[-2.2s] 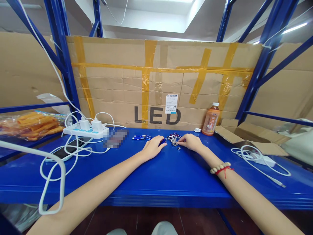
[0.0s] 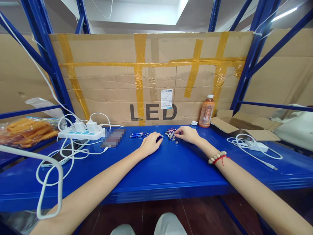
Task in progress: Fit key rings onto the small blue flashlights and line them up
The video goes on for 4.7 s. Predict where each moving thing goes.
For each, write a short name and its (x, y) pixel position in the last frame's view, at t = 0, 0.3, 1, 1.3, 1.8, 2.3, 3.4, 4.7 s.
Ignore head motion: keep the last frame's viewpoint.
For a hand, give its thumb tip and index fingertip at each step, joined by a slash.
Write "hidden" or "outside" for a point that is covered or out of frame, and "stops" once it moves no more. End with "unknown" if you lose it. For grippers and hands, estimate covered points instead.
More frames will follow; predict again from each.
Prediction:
right hand: (175, 134)/(175, 135) (175, 137)/(173, 136) (175, 137)/(175, 137) (172, 131)/(173, 132) (163, 136)/(161, 135) (164, 136)/(161, 135) (163, 134)/(162, 135) (170, 139)/(172, 137)

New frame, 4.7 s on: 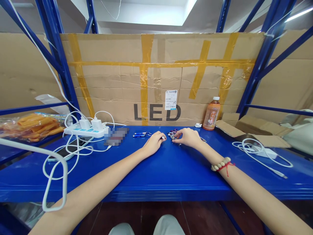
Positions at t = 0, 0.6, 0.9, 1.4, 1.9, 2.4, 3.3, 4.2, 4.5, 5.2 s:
left hand: (164, 139)/(167, 141) (165, 139)/(166, 141) (166, 140)/(166, 141) (168, 138)/(166, 139) (167, 138)/(168, 137) (168, 139)/(169, 138) (166, 136)/(166, 139) (164, 134)/(166, 136) (165, 135)/(168, 134) (168, 138)/(172, 136)
right hand: (173, 140)/(175, 138) (175, 140)/(175, 141) (175, 141)/(175, 141) (174, 141)/(173, 140) (168, 134)/(167, 134) (168, 136)/(166, 136) (168, 132)/(167, 133) (175, 141)/(175, 139) (171, 133)/(168, 131) (170, 138)/(169, 135)

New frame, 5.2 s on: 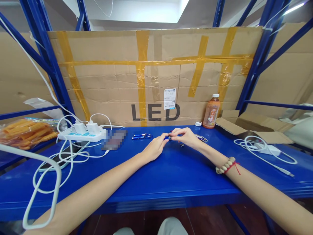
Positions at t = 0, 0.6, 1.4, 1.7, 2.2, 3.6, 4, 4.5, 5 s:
left hand: (168, 140)/(172, 137) (167, 140)/(171, 138) (166, 136)/(170, 135) (167, 137)/(169, 141) (168, 142)/(169, 143) (168, 141)/(173, 138) (167, 139)/(169, 143) (169, 142)/(171, 144) (166, 141)/(166, 142)
right hand: (171, 139)/(169, 137) (169, 140)/(171, 139) (168, 136)/(168, 133) (170, 139)/(167, 135) (171, 142)/(173, 143) (169, 139)/(172, 143) (170, 139)/(168, 135) (171, 143)/(174, 143) (167, 139)/(171, 143)

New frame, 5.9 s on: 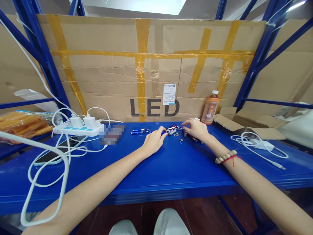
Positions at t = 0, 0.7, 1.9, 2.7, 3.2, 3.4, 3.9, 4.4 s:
left hand: (167, 133)/(167, 132) (169, 134)/(169, 133) (167, 132)/(169, 134) (167, 133)/(169, 132) (167, 134)/(169, 134) (170, 136)/(171, 136) (167, 133)/(169, 133) (167, 133)/(168, 134)
right hand: (185, 127)/(182, 126) (180, 131)/(178, 131) (171, 132)/(168, 130) (170, 133)/(171, 133) (170, 133)/(169, 130) (169, 131)/(170, 133) (170, 131)/(168, 128) (169, 133)/(167, 131)

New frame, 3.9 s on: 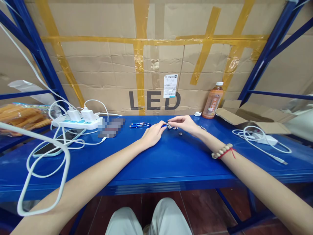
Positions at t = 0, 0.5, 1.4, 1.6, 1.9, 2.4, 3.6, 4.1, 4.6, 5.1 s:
right hand: (169, 124)/(167, 121) (168, 126)/(166, 125) (169, 129)/(165, 127) (166, 128)/(164, 127) (165, 128)/(167, 127) (167, 125)/(168, 126) (169, 131)/(171, 131) (168, 130)/(173, 132) (167, 128)/(171, 130) (169, 121)/(166, 121)

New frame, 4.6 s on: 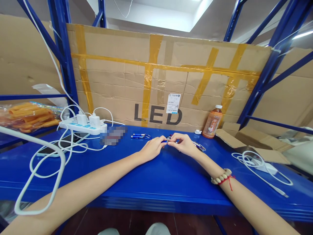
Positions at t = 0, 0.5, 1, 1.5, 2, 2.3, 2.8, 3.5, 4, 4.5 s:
small blue flashlight: (164, 141) (163, 139) (160, 137) (159, 139) stops
metal key ring with end cap: (168, 140) (165, 138) (163, 136) (162, 137) (162, 137) (161, 137) (161, 137) (162, 136) (159, 134) (158, 134)
left hand: (166, 143)/(168, 144) (164, 140)/(166, 140) (162, 138)/(163, 138) (162, 139)/(161, 142) (162, 139)/(161, 142) (162, 139)/(161, 142) (162, 139)/(161, 142) (163, 139)/(160, 142) (164, 139)/(161, 139) (163, 139)/(161, 139)
right hand: (168, 143)/(171, 145) (170, 136)/(167, 135) (184, 136)/(183, 133) (181, 140)/(182, 141) (181, 142)/(182, 141) (181, 141)/(181, 142) (180, 141)/(177, 139) (181, 131)/(180, 131) (168, 136)/(169, 133) (165, 139)/(166, 137)

